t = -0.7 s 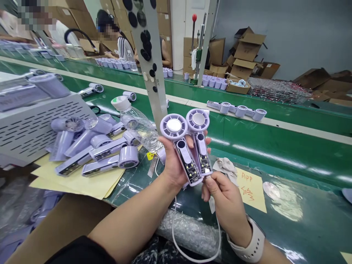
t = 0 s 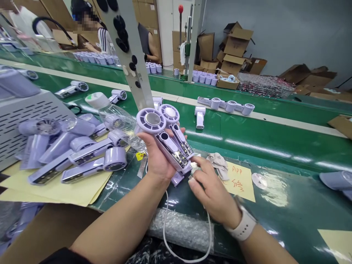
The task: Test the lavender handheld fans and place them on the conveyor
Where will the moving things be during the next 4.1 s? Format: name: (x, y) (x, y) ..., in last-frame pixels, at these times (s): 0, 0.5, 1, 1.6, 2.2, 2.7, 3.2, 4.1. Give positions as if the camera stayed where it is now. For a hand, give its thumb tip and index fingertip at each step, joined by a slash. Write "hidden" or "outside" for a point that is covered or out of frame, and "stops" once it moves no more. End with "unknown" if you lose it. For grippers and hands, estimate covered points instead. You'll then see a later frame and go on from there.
lavender handheld fan: (162, 138) (209, 182) (208, 202) (203, 172) (201, 174) (208, 180) (226, 172) (202, 145)
lavender handheld fan: (177, 131) (223, 190) (225, 208) (220, 181) (218, 175) (231, 180) (223, 133) (227, 152)
lavender handheld fan: hidden (180, 123) (180, 123) (180, 123) (180, 123) (202, 133) (186, 148) (186, 148)
white wiping cloth: (218, 164) (226, 155) (232, 170) (241, 160) (231, 179) (231, 179) hidden hidden
left hand: (138, 127)/(173, 139) (203, 150)/(217, 182) (219, 168)/(221, 202) (197, 148)/(209, 183) (188, 157)/(209, 193) (184, 162)/(220, 202) (216, 182)/(215, 165) (213, 161)/(208, 149)
right hand: (193, 177)/(196, 188) (230, 157)/(229, 161) (229, 180)/(217, 168) (237, 165)/(223, 148) (232, 158)/(231, 137) (206, 137)/(204, 128) (213, 177)/(211, 157) (221, 163)/(219, 157)

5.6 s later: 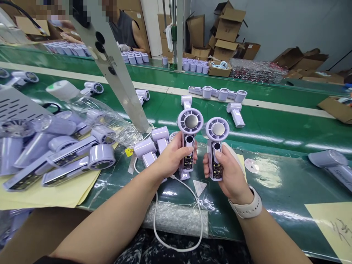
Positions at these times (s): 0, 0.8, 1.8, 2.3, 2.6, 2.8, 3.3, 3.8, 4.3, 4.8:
lavender handheld fan: (189, 138) hidden (201, 151) (202, 178) (121, 167) (188, 188) (301, 150) outside hidden hidden
lavender handheld fan: (217, 146) (220, 150) (228, 152) (240, 174) outside (260, 198) (321, 156) outside hidden hidden
lavender handheld fan: (235, 114) (235, 114) (235, 114) (235, 114) (235, 114) (235, 114) (235, 114) (270, 111) (218, 108) (186, 131)
lavender handheld fan: (186, 102) (186, 102) (186, 102) (186, 102) (186, 102) (186, 102) (186, 102) (186, 102) (200, 104) (133, 136)
right hand: (214, 149)/(211, 153) (229, 148)/(214, 144) (230, 146)/(226, 135) (222, 185)/(244, 147) (335, 247)/(300, 185) (254, 219)/(244, 149) (297, 168)/(310, 144) (265, 125)/(269, 121) (211, 119)/(213, 119) (188, 162)/(182, 161)

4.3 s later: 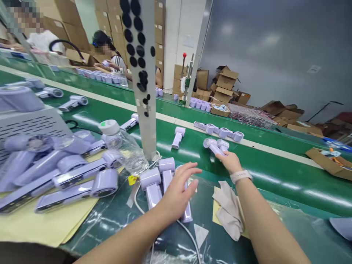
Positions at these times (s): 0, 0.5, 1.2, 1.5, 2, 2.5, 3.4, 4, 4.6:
lavender handheld fan: (223, 147) (192, 168) (182, 162) (182, 161) (183, 163) (182, 163) (179, 163) (183, 166) (189, 165)
lavender handheld fan: (213, 147) (174, 176) (163, 180) (163, 178) (166, 180) (163, 176) (160, 175) (169, 179) (182, 190)
white charging cable: (195, 246) (195, 246) outside outside outside outside outside outside outside
left hand: (197, 180)/(202, 174) (169, 150)/(184, 164) (152, 157)/(174, 165) (151, 150)/(174, 166) (153, 152)/(175, 166) (153, 152)/(175, 166) (145, 155)/(172, 172) (148, 157)/(174, 174) (156, 184)/(184, 180)
right hand: (215, 154)/(217, 154) (197, 201)/(191, 199) (192, 199)/(186, 200) (182, 219)/(174, 206) (183, 219)/(174, 211) (178, 223)/(171, 208) (187, 207)/(183, 223) (190, 202)/(187, 224) (198, 199)/(194, 216)

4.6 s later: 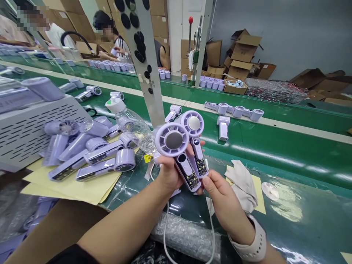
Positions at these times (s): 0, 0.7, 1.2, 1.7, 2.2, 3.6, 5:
lavender handheld fan: (196, 142) (241, 154) (238, 154) (235, 155) (232, 160) (233, 164) (260, 195)
lavender handheld fan: (178, 154) (183, 138) (198, 147) (194, 151) (196, 152) (201, 157) (207, 182)
white charging cable: (209, 260) (195, 263) stops
left hand: (160, 156)/(191, 156) (204, 154)/(202, 138) (215, 170)/(211, 151) (213, 171)/(212, 148) (210, 163)/(207, 154) (197, 149)/(198, 148) (214, 176)/(217, 163)
right hand: (206, 174)/(203, 189) (232, 161)/(226, 157) (228, 164)/(229, 156) (226, 164)/(224, 157) (226, 164)/(222, 163) (239, 165)/(227, 164) (233, 195)/(244, 164)

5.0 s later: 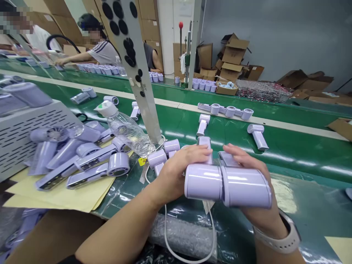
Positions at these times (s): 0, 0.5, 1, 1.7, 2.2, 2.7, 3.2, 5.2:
lavender handheld fan: (245, 186) (228, 191) (215, 195) outside hidden hidden hidden hidden
lavender handheld fan: (203, 181) (161, 155) (166, 172) outside hidden hidden hidden hidden
lavender handheld fan: (257, 136) (257, 136) (257, 136) (257, 136) (224, 117) (176, 157) (181, 139) (228, 145)
lavender handheld fan: (203, 124) (203, 124) (203, 124) (203, 124) (210, 118) (173, 154) (166, 145) (197, 148)
white charging cable: (191, 261) (191, 261) (191, 261) (191, 261) (191, 261) (191, 261) outside outside
left hand: (207, 173)/(209, 160) (166, 151)/(164, 123) (200, 184)/(195, 149) (207, 169)/(209, 163) (205, 166)/(209, 159) (178, 137)/(191, 149) (147, 135)/(177, 147) (196, 155)/(194, 148)

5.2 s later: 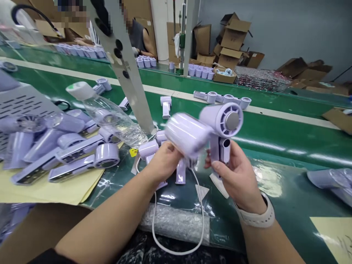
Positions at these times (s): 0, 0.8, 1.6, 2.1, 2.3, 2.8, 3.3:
lavender handheld fan: (223, 132) (224, 141) (220, 145) (221, 144) (222, 145) (219, 152) (225, 155)
left hand: (187, 145)/(187, 138) (200, 155)/(196, 145) (193, 144)/(189, 139) (191, 146)/(190, 139) (199, 150)/(191, 141) (182, 136)/(184, 138) (190, 140)/(198, 150)
right hand: (207, 161)/(210, 141) (214, 153)/(211, 150) (216, 151)/(212, 153) (217, 152)/(213, 151) (220, 149)/(216, 150) (226, 148)/(212, 149) (231, 146)/(218, 150)

